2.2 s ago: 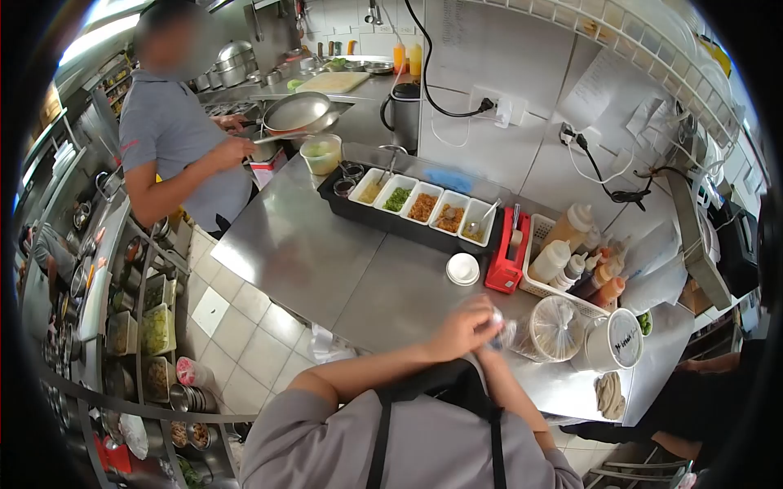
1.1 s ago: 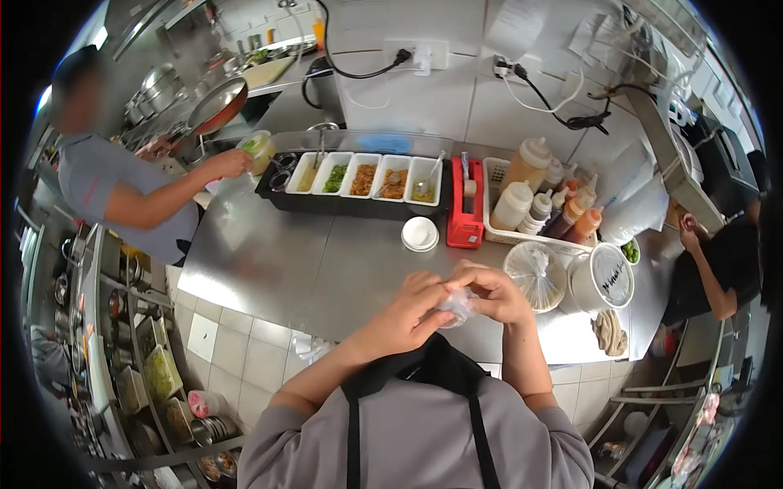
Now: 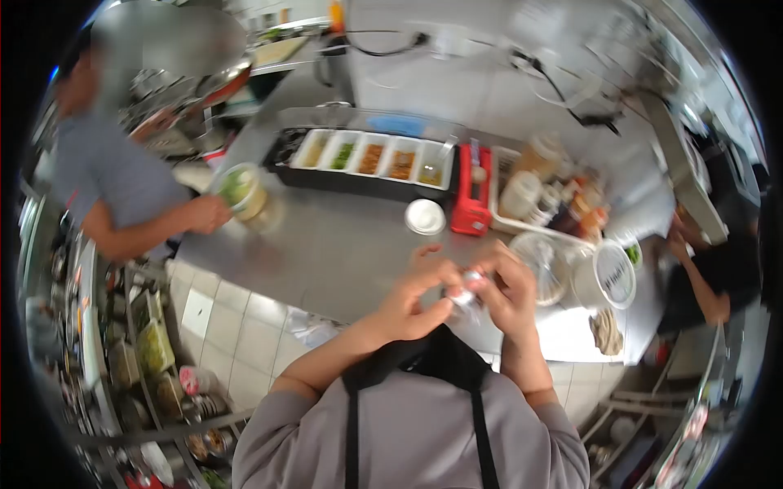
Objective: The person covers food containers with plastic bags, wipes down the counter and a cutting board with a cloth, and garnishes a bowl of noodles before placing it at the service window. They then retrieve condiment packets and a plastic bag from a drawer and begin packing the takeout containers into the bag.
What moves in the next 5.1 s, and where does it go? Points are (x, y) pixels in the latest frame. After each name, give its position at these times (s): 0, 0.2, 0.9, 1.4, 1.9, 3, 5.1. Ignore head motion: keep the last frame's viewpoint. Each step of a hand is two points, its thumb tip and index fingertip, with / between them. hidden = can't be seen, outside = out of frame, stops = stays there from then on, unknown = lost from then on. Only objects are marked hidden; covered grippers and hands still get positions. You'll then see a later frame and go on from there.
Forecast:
small knotted plastic bag of sauce: (467, 303) (471, 294) (582, 289) (634, 281) (622, 274) hidden hidden
left hand: (456, 299)/(454, 294) (490, 288)/(481, 279) (570, 288)/(575, 274) (432, 276)/(435, 270) (276, 268)/(276, 261) unknown
right hand: (469, 283)/(475, 275) (492, 280)/(500, 274) (634, 272)/(638, 277) (675, 260)/(674, 259) (670, 254)/(690, 254) (63, 355)/(57, 350) unknown

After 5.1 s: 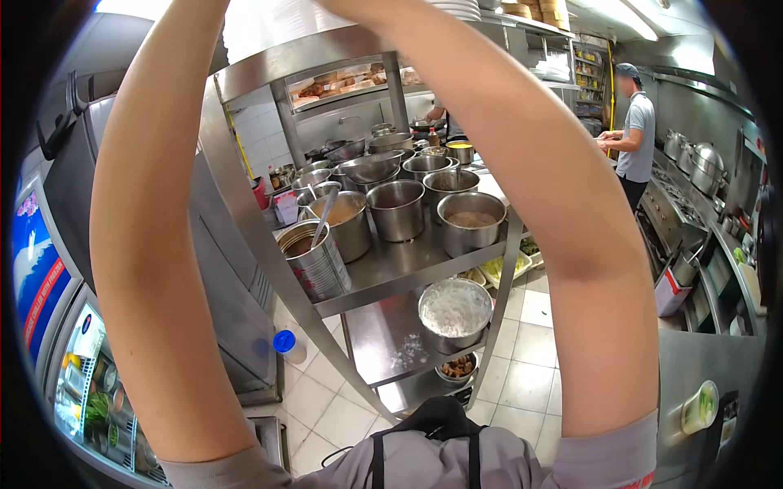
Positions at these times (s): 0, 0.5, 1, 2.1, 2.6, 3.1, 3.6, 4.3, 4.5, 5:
clear round plastic lid: hidden hidden hidden (692, 456) (701, 406) stops

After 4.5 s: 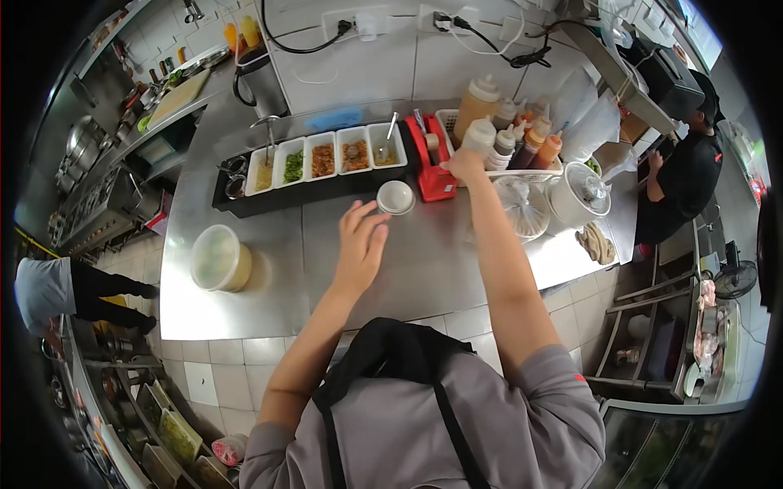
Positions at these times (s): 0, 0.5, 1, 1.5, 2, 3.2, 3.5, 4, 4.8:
strip of clear tape: hidden (473, 237) (472, 250) (221, 247) (229, 276) hidden hidden hidden hidden
left hand: (382, 230)/(384, 217) (442, 179)/(442, 190) (441, 186)/(429, 188) (168, 242)/(164, 238) (203, 274)/(199, 273) (193, 265)/(209, 280) (191, 267)/(200, 276) (190, 258)/(194, 256) (188, 262)/(193, 258)
right hand: (439, 166)/(453, 163) (491, 277)/(504, 281) (502, 316)/(512, 312) (280, 249)/(301, 247) (243, 258)/(260, 254) (251, 260)/(249, 265) (241, 233)/(246, 241) (227, 245)/(239, 244) (227, 249)/(238, 249)

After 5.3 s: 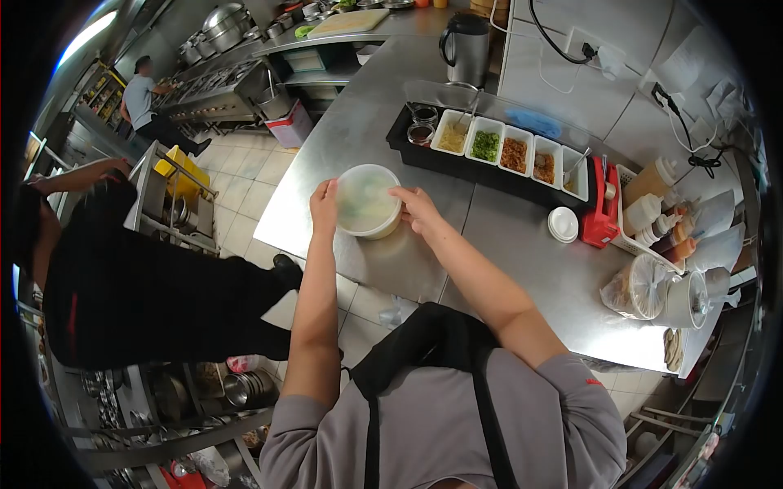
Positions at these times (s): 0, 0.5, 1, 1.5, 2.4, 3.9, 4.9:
round plastic tub of soup: (368, 203) (375, 209) (425, 216) (469, 218) stops
clear round plastic lid: (367, 198) (374, 205) (426, 211) (471, 215) stops
left hand: (333, 182)/(339, 180) (339, 186)/(344, 186) (383, 189)/(393, 191) (449, 204)/(422, 191) (501, 251)/(503, 231) (516, 262)/(521, 255) (530, 272)/(535, 265)
right hand: (392, 188)/(397, 193) (404, 191)/(410, 202) (463, 201)/(467, 196) (466, 245)/(474, 221) (726, 190)/(734, 192) (736, 192)/(745, 193) (737, 209)/(739, 205)

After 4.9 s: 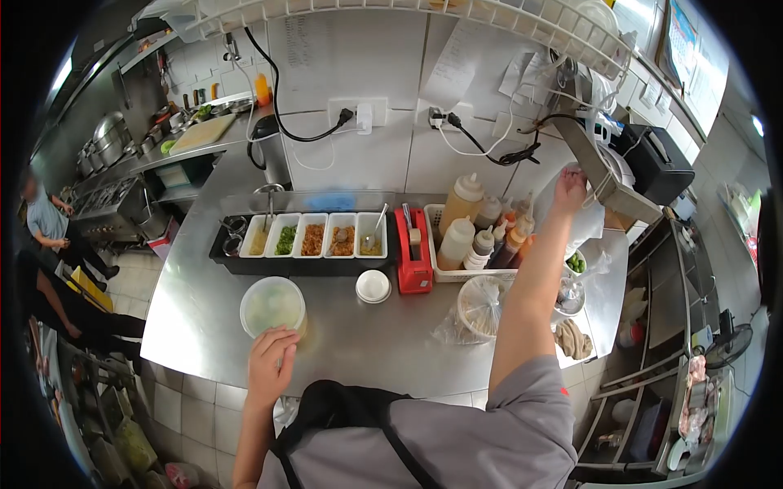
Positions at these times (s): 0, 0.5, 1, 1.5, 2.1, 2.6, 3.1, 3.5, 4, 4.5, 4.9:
round plastic tub of soup: (274, 311) (274, 311) (274, 311) (274, 311) (274, 311) (274, 311) (274, 311) (274, 311) (267, 314) (299, 309) (347, 327)
clear round plastic lid: (272, 308) (272, 308) (272, 308) (272, 308) (272, 308) (272, 308) (272, 308) (272, 308) (265, 309) (300, 306) (348, 324)
translucent plastic takeout bag: (573, 213) (314, 306) (312, 385) (320, 356) (373, 343) (378, 347) (358, 338) (333, 329) stops
left hand: (292, 347)/(295, 340) (293, 275)/(331, 292) (346, 326)/(344, 316) (334, 333)/(324, 323) (343, 348)/(340, 342) (341, 354)/(346, 341) (346, 358)/(343, 339) (239, 323)/(236, 326) (239, 316)/(242, 326) (288, 307)/(290, 314) (339, 322)/(338, 325)
right hand: (581, 173)/(582, 168) (387, 379)/(386, 375) (364, 320)/(363, 307) (375, 357)/(365, 346) (440, 339)/(441, 337) (430, 345)/(431, 335) (373, 349)/(365, 327) (313, 301)/(323, 304) (295, 298)/(307, 305) (377, 297)/(386, 308) (413, 317)/(418, 327)

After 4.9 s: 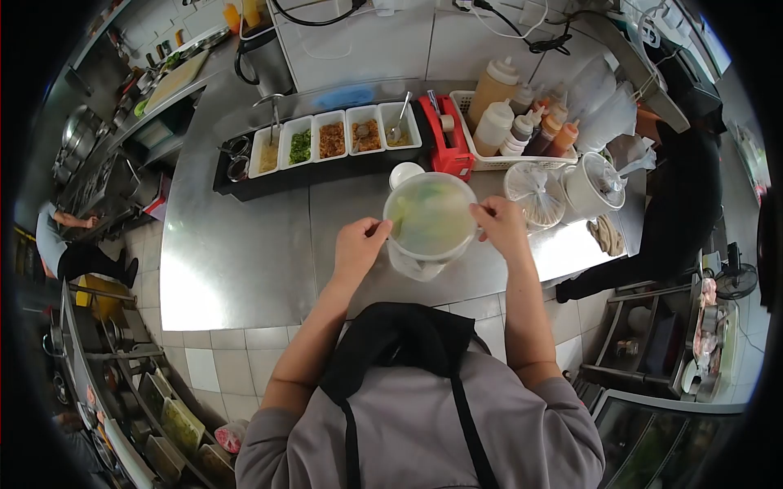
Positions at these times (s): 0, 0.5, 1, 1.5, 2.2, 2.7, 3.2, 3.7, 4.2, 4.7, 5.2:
round plastic tub of soup: (429, 220) (382, 241) stops
clear round plastic lid: (429, 215) (377, 235) stops
translucent plastic takeout bag: (422, 263) (387, 253) (376, 243) (376, 212) (357, 205) (364, 220) (372, 220) (379, 233) (417, 231) (398, 235) (401, 239)
left hand: (388, 223)/(383, 227) (346, 242)/(346, 252) (352, 238)/(357, 255) (325, 173)/(326, 201) (260, 190)/(264, 198) (357, 226)/(351, 205) (382, 204)/(380, 195) (402, 247)/(383, 201) (402, 225)/(401, 209) (406, 233)/(402, 231) (400, 232)/(401, 230)
right hand: (472, 206)/(477, 217) (428, 216)/(429, 227) (405, 235)/(420, 244) (426, 231)/(437, 224) (465, 208)/(455, 167) (354, 224)/(341, 210) (377, 240)/(374, 198) (370, 236)/(362, 209) (382, 239)/(380, 231) (410, 249)/(410, 234) (416, 246)/(426, 240)

